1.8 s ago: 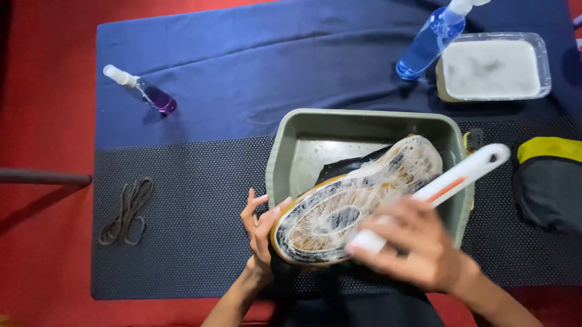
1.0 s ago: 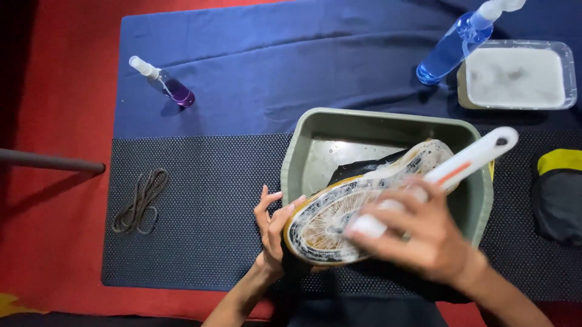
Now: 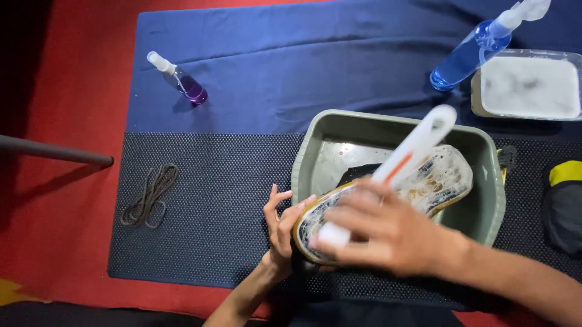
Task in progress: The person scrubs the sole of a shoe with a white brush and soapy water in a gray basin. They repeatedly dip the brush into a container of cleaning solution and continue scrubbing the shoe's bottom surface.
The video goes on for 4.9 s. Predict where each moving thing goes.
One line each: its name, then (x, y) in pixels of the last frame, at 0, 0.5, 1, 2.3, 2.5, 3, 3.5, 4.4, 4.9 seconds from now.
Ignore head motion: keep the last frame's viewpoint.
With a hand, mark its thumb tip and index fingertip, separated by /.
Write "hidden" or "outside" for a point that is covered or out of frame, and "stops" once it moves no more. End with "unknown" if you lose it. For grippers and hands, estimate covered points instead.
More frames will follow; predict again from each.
white scrub brush with orange stripe: (387, 177) (367, 200) (365, 195) (359, 172) (366, 152) (406, 177) (439, 197) (542, 174) (570, 164)
left hand: (311, 233)/(304, 210) (309, 228)/(303, 212) (308, 233)/(303, 212) (307, 231)/(301, 210) (300, 222)/(299, 214) (328, 258)/(304, 209) (336, 265)/(305, 211) (345, 263)/(309, 211) (342, 264)/(307, 212)
right hand: (336, 248)/(321, 241) (316, 264)/(299, 268) (311, 263)/(296, 263) (303, 241)/(288, 239) (319, 216)/(300, 219) (349, 242)/(326, 241) (376, 255)/(357, 256) (478, 212)/(439, 191) (502, 184)/(462, 171)

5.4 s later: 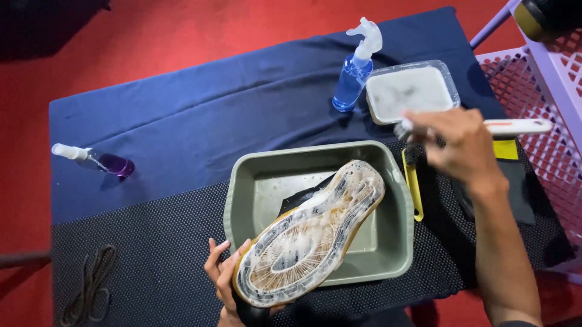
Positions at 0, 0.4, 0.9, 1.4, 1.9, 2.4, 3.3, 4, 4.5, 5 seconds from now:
white scrub brush with orange stripe: (476, 128) (467, 107) (461, 106) (454, 110) (451, 106) (454, 106) (449, 105) (463, 103) (477, 98) (487, 101)
left hand: (286, 298)/(242, 261) (257, 267)/(239, 260) (272, 296)/(240, 261) (251, 272)/(240, 259) (254, 266)/(240, 257) (256, 265)/(237, 259) (256, 263)/(238, 259) (250, 269)/(237, 255) (257, 266)/(241, 255) (260, 266)/(241, 258)
right hand: (423, 131)/(403, 120) (408, 110)/(414, 93) (456, 111)/(442, 97) (455, 111)/(425, 95) (440, 102)/(419, 89) (448, 109)/(419, 92) (439, 102)/(411, 94) (449, 114)/(446, 85) (471, 101)/(473, 85) (462, 97)/(471, 82)

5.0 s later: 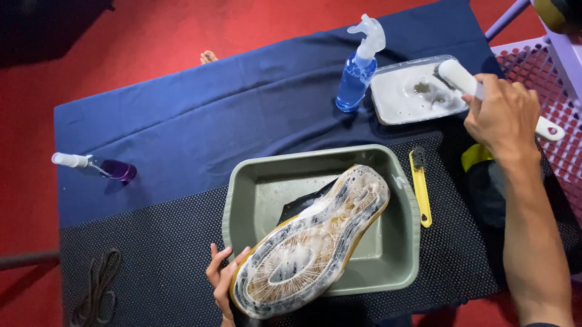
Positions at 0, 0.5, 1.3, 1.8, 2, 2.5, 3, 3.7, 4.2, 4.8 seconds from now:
white scrub brush with orange stripe: (498, 100) (503, 103) (502, 111) (499, 115) (483, 115) (409, 208) (399, 216) (368, 210) (357, 216) (338, 207)
left hand: (254, 276)/(235, 268) (243, 289)/(232, 267) (246, 289)/(234, 273) (256, 282)/(239, 271) (273, 303)/(239, 272) (263, 298)/(240, 277) (252, 299)/(245, 283) (259, 294)/(243, 281) (259, 291)/(245, 280) (267, 293)/(247, 284)
right hand: (471, 96)/(481, 79) (466, 95)/(473, 77) (479, 105)/(466, 68) (463, 108)/(452, 75) (451, 111)/(459, 68) (376, 223)/(343, 193) (364, 231)/(338, 215) (327, 248)/(309, 236) (314, 269)/(298, 256) (310, 253)/(285, 245)

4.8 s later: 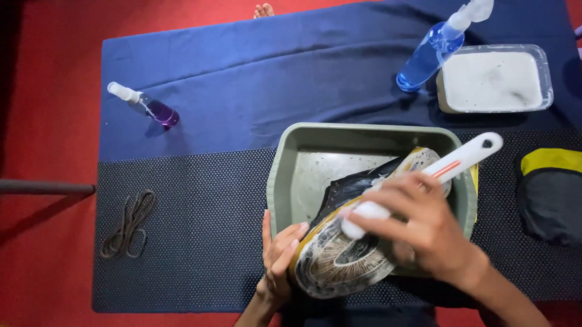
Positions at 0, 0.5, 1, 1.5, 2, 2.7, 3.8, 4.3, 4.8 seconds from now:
white scrub brush with orange stripe: (422, 183) (391, 195) (385, 186) (385, 188) (351, 194) (343, 181) (495, 191) (473, 255) (471, 249)
black shoe with tan sole: (366, 223) (367, 222) (368, 221) (366, 221) (366, 218) (367, 213) (363, 217) (360, 211) (358, 212)
left hand: (312, 259)/(295, 246) (307, 258)/(295, 248) (314, 260)/(294, 245) (303, 255)/(294, 243) (304, 262)/(295, 243) (296, 262)/(297, 242) (297, 252)/(292, 241) (313, 263)/(286, 236) (321, 280)/(286, 237)
right hand: (382, 226)/(349, 213) (336, 244)/(307, 245) (333, 232)/(307, 234) (339, 238)/(304, 240) (304, 254)/(274, 258) (301, 258)/(281, 261) (444, 216)/(415, 221) (395, 276)/(387, 276) (434, 248)/(431, 232)

